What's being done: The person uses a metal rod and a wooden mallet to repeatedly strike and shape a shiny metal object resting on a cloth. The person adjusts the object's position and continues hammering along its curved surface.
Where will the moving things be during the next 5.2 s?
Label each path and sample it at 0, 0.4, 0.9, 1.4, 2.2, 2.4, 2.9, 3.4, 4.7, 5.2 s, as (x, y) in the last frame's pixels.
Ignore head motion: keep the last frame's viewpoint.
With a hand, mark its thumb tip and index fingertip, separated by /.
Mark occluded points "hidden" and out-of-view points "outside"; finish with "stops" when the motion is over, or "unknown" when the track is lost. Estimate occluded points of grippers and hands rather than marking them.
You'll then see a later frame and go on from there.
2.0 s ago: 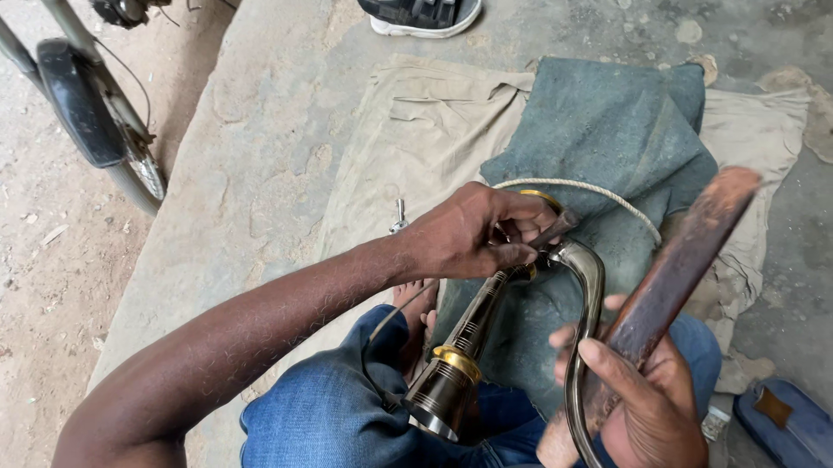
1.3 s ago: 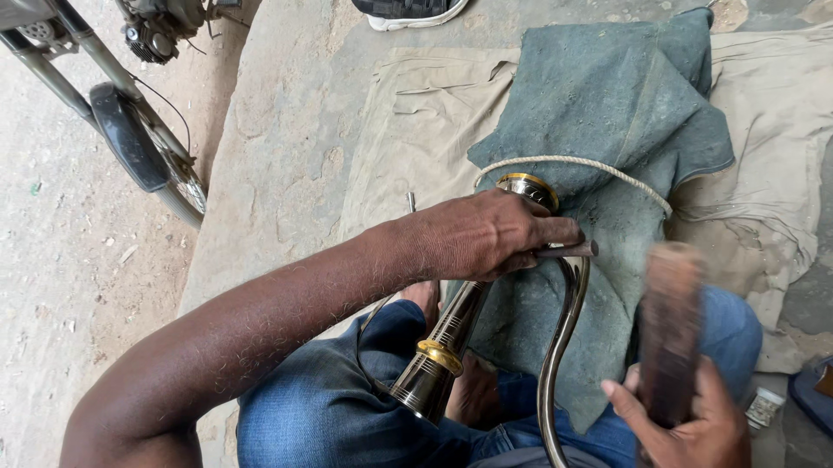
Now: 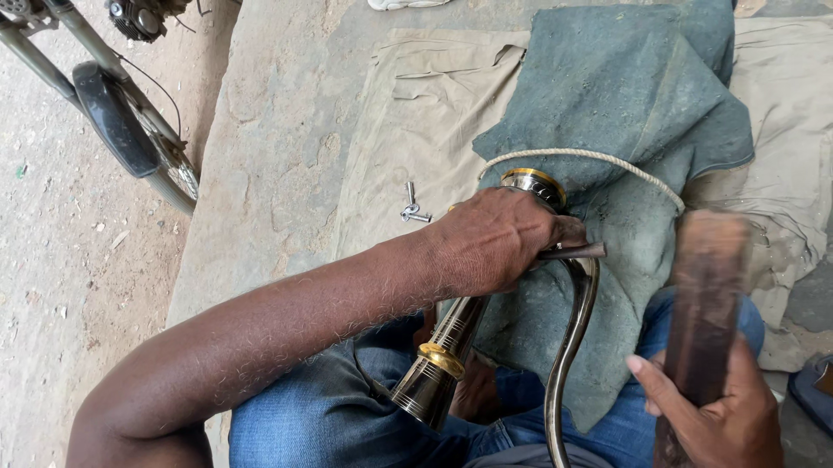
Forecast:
short metal chisel rod: (570, 252) (569, 256) (549, 241) (542, 236) (504, 205) (505, 205) (526, 215) (518, 220) (470, 199) (471, 198)
dark wooden mallet stick: (699, 338) (712, 341) (774, 382) (778, 277) (716, 189) (721, 167) (706, 257) (766, 307) (629, 61) outside
left hand: (538, 239)/(588, 235) (539, 241)/(589, 238) (524, 262)/(566, 231) (512, 252)/(557, 222) (497, 240)/(505, 192) (496, 242)/(508, 195) (506, 250)/(527, 199) (508, 244)/(530, 204) (479, 233)/(473, 197) (475, 232)/(476, 192)
right hand: (636, 375)/(668, 328) (640, 377)/(668, 336) (671, 380)/(714, 338) (709, 344)/(738, 304) (717, 295)/(733, 238) (715, 288)/(734, 236) (707, 317)/(737, 279) (696, 368)/(729, 339) (693, 156)/(643, 93) (427, 243)/(418, 228)

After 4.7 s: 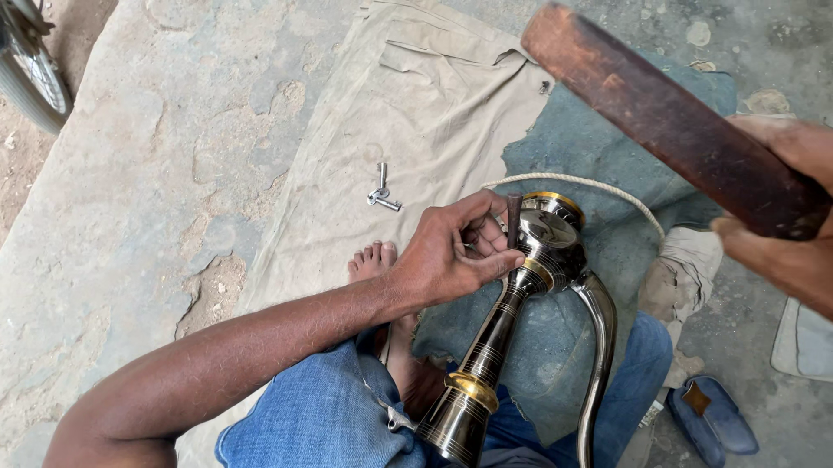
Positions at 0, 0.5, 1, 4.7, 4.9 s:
shiny metal ewer with gold bands: (518, 291) (518, 291) (518, 291) (483, 265) (486, 261)
short metal chisel rod: (513, 224) (516, 223) (540, 240) (585, 275) (570, 280)
dark wooden mallet stick: (690, 133) (744, 95) (723, 265) (607, 361) (599, 373)
left hand: (518, 262)/(514, 222) (517, 261)/(520, 218) (529, 277)/(548, 228) (538, 266)/(559, 263) (535, 280)/(551, 274)
right hand: (719, 234)/(693, 166) (405, 242)/(398, 223) (730, 312)/(733, 273) (533, 398)/(552, 381) (523, 398)/(541, 382)

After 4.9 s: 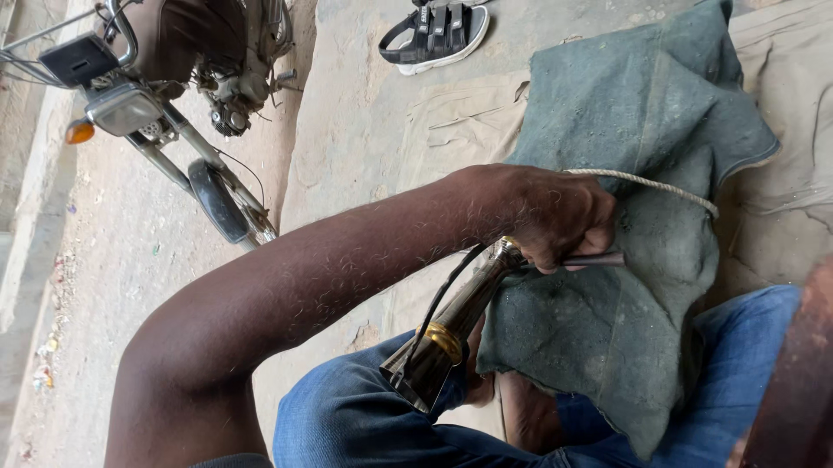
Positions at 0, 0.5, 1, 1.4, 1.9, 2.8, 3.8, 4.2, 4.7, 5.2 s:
short metal chisel rod: (590, 260) (588, 276) (588, 275) (585, 265) (581, 252) (582, 245) (586, 225) (480, 191) (544, 247) (568, 217)
dark wooden mallet stick: (799, 377) (691, 390) (688, 386) (671, 366) (781, 336) (708, 325) (689, 300) (819, 342) (782, 319) (762, 300)
left hand: (554, 270)/(564, 261) (559, 273)/(550, 274) (556, 268)/(555, 272) (546, 266)/(561, 256) (534, 271)/(550, 252) (533, 249)/(549, 246) (553, 233)/(570, 220) (469, 179)/(489, 182) (506, 239)/(526, 197) (542, 246)/(565, 214)
right hand: (686, 425)/(709, 402) (643, 435)/(675, 405) (640, 421)/(672, 409) (650, 417)/(676, 396) (685, 398)/(708, 385) (676, 390)/(701, 374) (693, 372)/(719, 354) (747, 396)/(769, 385) (711, 403)/(741, 366) (710, 394)/(744, 347)

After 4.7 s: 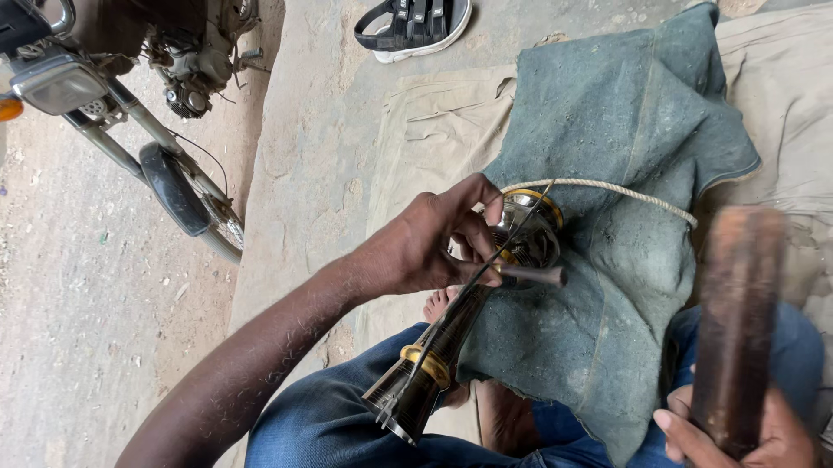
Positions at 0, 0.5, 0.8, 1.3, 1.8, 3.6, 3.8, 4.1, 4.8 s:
short metal chisel rod: (523, 273) (547, 242) (551, 246) (558, 251) (563, 257) (541, 220) (540, 228) (459, 229) (516, 214)
dark wooden mallet stick: (735, 335) (721, 321) (742, 311) (682, 307) (767, 316) hidden hidden (716, 335) (731, 208)
left hand: (485, 263)/(506, 222) (520, 270)/(544, 239) (522, 277)/(547, 241) (525, 278)/(550, 246) (530, 283)/(554, 257) (505, 253)/(541, 189) (489, 253)/(538, 190) (455, 251)/(470, 225) (500, 252)/(518, 200)
right hand: (669, 413)/(697, 378) (671, 409)/(704, 366) (689, 384)/(716, 346) (672, 379)/(691, 339) (669, 380)/(694, 350) unknown

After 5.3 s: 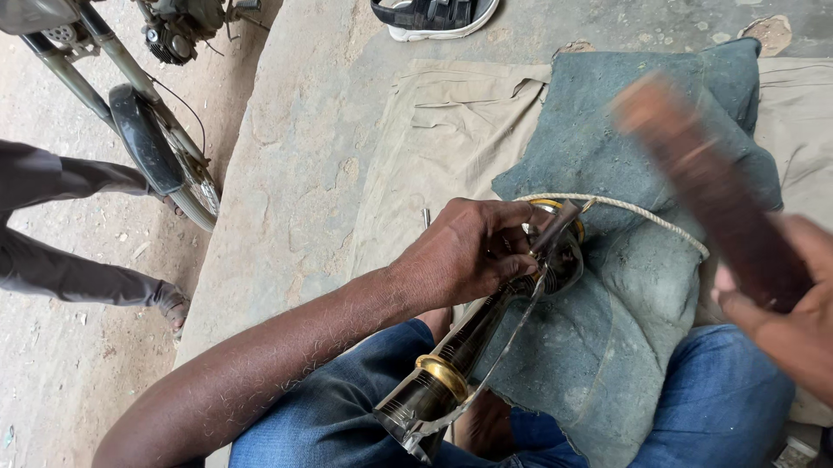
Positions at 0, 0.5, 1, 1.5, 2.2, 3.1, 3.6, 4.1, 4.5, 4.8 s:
short metal chisel rod: (553, 229) (531, 221) (540, 229) (559, 233) (530, 211) (541, 214) (512, 203) (499, 200) (511, 199) (527, 201)
dark wooden mallet stick: (718, 205) (785, 119) (782, 336) (718, 245) (811, 213) (771, 180) (719, 166) (707, 70) outside outside
left hand: (526, 266)/(550, 218) (518, 264)/(519, 226) (519, 262)/(541, 213) (529, 270)/(557, 219) (520, 250)/(532, 212) (521, 259)/(541, 207) (507, 246)/(512, 205) (507, 244)/(500, 220) (505, 242)/(518, 194) (516, 248)/(528, 196)
right hand: (725, 298)/(730, 247) (732, 279)/(731, 223) (730, 283)/(753, 204) (723, 316)/(733, 235) (754, 328)/(764, 262) (759, 241)/(737, 178) (777, 201)/(735, 142) (808, 153)/(709, 108) (798, 152)/outside outside/(810, 152)

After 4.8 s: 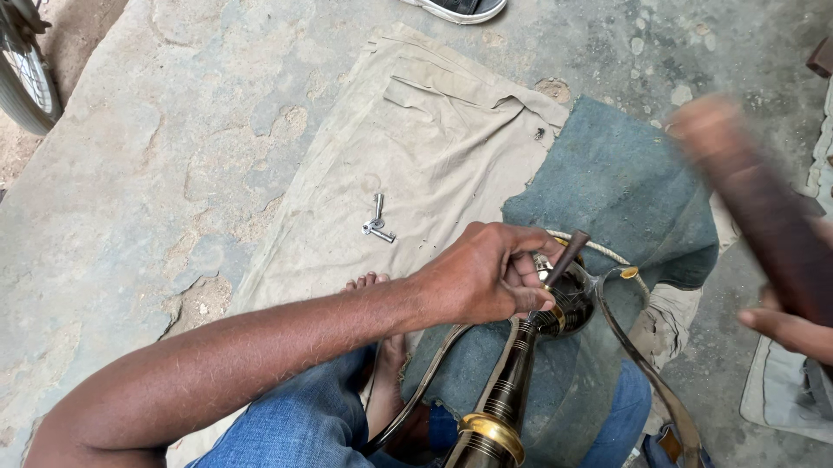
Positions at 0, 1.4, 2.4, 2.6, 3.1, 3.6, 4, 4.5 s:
shiny metal ewer with gold bands: (527, 331) (525, 345) (501, 369) stops
short metal chisel rod: (564, 261) (453, 245) (585, 363) (583, 362) (569, 365) (579, 347) (557, 317) (575, 336)
dark wooden mallet stick: (768, 227) outside (632, 431) (640, 439) (597, 409) (604, 373) (623, 321) (664, 280)
left hand: (548, 305)/(560, 254) (426, 259)/(420, 288) (551, 376)/(562, 363) (554, 370)/(591, 346) (529, 350)/(581, 355) (556, 364)/(595, 332) (541, 353)/(558, 310) (553, 360)/(594, 322)
right hand: (727, 350)/(724, 264) outside/(623, 466) outside/(610, 446) outside/(603, 448) (569, 448)/(601, 433) (602, 417)/(621, 395) (610, 391)/(619, 365) (609, 368)/(632, 348)

